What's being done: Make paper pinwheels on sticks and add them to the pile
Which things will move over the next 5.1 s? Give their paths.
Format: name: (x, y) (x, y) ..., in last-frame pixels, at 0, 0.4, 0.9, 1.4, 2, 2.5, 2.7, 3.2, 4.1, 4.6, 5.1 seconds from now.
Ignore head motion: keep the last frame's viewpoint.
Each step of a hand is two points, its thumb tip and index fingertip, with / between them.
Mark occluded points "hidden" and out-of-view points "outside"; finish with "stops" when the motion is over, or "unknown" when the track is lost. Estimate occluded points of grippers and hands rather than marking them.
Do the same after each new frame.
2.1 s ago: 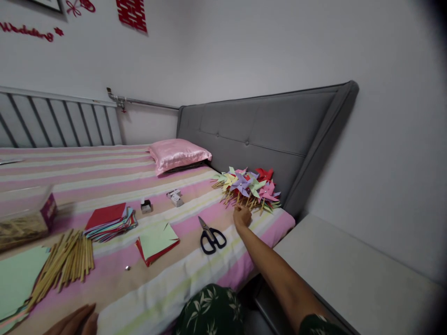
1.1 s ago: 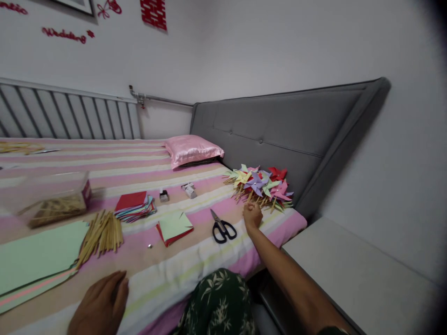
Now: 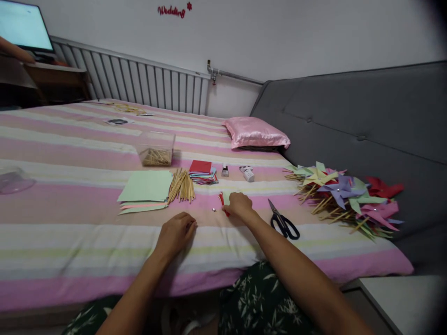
light green pinwheel paper: (228, 198) (230, 200) (235, 190) (184, 203) (184, 222) (192, 229) (193, 229) (193, 228) (190, 221) (193, 221) (188, 220)
left hand: (195, 223)/(196, 226) (194, 223)/(194, 227) (193, 222)/(194, 226) (164, 200)/(187, 204) (177, 213)/(182, 213) (187, 219)/(192, 222) (190, 219)/(194, 222) (193, 226)/(194, 222) (191, 221)/(189, 215) (194, 222)/(192, 215) (186, 218)/(183, 211)
right hand: (225, 210)/(230, 204) (231, 214)/(232, 204) (241, 191)/(240, 192) (202, 205)/(193, 207) (199, 222)/(193, 222) (195, 229)/(199, 232) (196, 229)/(200, 231) (198, 226)/(202, 228) (195, 220)/(197, 194) (197, 218)/(198, 197) (197, 212)/(198, 192)

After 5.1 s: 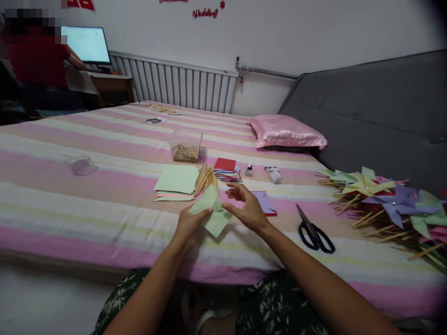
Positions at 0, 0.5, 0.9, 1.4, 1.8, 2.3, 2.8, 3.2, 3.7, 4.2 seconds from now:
light green pinwheel paper: (212, 211) (204, 207) (204, 203) (206, 204) (208, 204) (209, 205) (212, 208) (216, 212) (218, 222) (216, 217)
left hand: (214, 209)/(210, 202) (204, 204)/(201, 198) (208, 205)/(204, 199) (210, 206)/(205, 200) (212, 207)/(207, 200) (213, 207)/(208, 200) (216, 207)/(212, 200) (213, 207)/(215, 205) (219, 217)/(220, 219) (217, 213)/(215, 211)
right hand: (225, 204)/(226, 186) (219, 221)/(210, 214) (215, 215)/(213, 216) (216, 209)/(218, 213) (218, 207)/(222, 211) (217, 208)/(222, 211) (218, 206)/(227, 191) (221, 210)/(225, 193) (222, 219)/(222, 195) (220, 210)/(226, 188)

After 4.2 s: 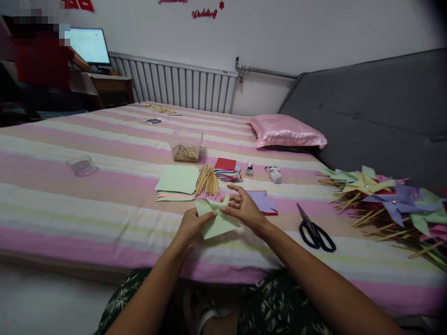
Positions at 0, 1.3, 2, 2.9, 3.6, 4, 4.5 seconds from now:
light green pinwheel paper: (217, 217) (203, 206) (208, 205) (214, 207) (221, 218) (221, 219) (209, 209)
left hand: (218, 213)/(217, 211) (208, 203)/(205, 199) (211, 205)/(209, 202) (216, 206)/(215, 202) (221, 215)/(216, 217) (222, 216)/(218, 217) (209, 207)/(207, 207)
right hand: (222, 209)/(227, 187) (212, 208)/(214, 212) (216, 206)/(218, 209) (218, 202)/(225, 194) (223, 215)/(221, 194) (222, 215)/(221, 193) (222, 204)/(225, 188)

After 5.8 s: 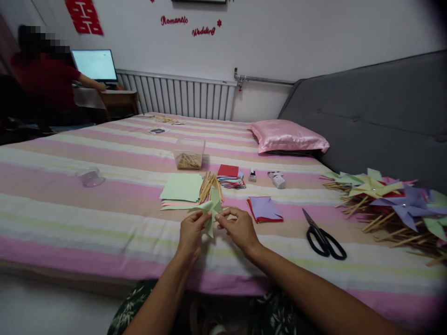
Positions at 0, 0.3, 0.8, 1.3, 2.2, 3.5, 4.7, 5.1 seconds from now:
light green pinwheel paper: (212, 210) (214, 209) (214, 208) (219, 218) (227, 227) (229, 232) stops
left hand: (213, 213)/(209, 217) (214, 213)/(211, 216) (215, 214)/(213, 216) (217, 219)/(216, 221) (225, 227)/(224, 229) (225, 229)/(225, 231) (225, 233)/(227, 235) (227, 233)/(228, 234)
right hand: (216, 215)/(219, 219) (217, 213)/(221, 218) (216, 216)/(219, 220) (228, 205)/(226, 196) (228, 218)/(222, 217) (227, 221)/(224, 218) (231, 223)/(225, 222) (230, 224)/(224, 221)

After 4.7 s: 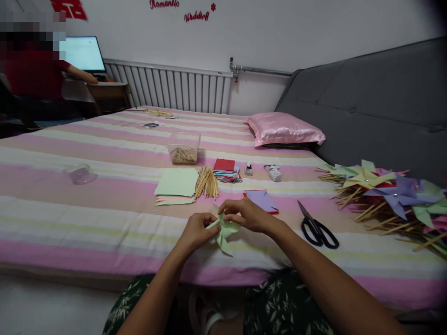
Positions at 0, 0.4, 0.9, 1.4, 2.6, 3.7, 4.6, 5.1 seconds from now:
light green pinwheel paper: (223, 228) (223, 228) (221, 226) (221, 222) (185, 199) (197, 203) stops
left hand: (220, 228)/(221, 229) (221, 227)/(222, 228) (220, 224)/(220, 226) (220, 221)/(220, 222) (186, 202)/(184, 201) (195, 206)/(192, 210) stops
right hand: (225, 218)/(219, 216) (224, 219)/(219, 215) (222, 218)/(213, 206) (223, 220)/(214, 199) (246, 193)/(241, 186) (239, 211)/(234, 207) (238, 206)/(236, 210) (240, 207)/(234, 207)

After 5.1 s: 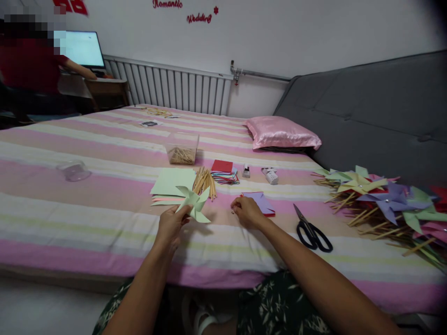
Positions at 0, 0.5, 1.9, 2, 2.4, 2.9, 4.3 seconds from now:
light green pinwheel paper: (194, 204) (195, 204) (198, 204) (201, 206) (206, 209) stops
silver thumbtack: (233, 212) (231, 212) (219, 208) (214, 210) (206, 213) stops
left hand: (193, 206)/(189, 210) (195, 206)/(191, 210) (197, 207)/(196, 209) (200, 208)/(200, 208) (210, 211)/(209, 212) stops
right hand: (236, 209)/(231, 209) (235, 212)/(230, 214) (222, 208)/(218, 207) (217, 208)/(214, 208) (212, 213)/(208, 213) stops

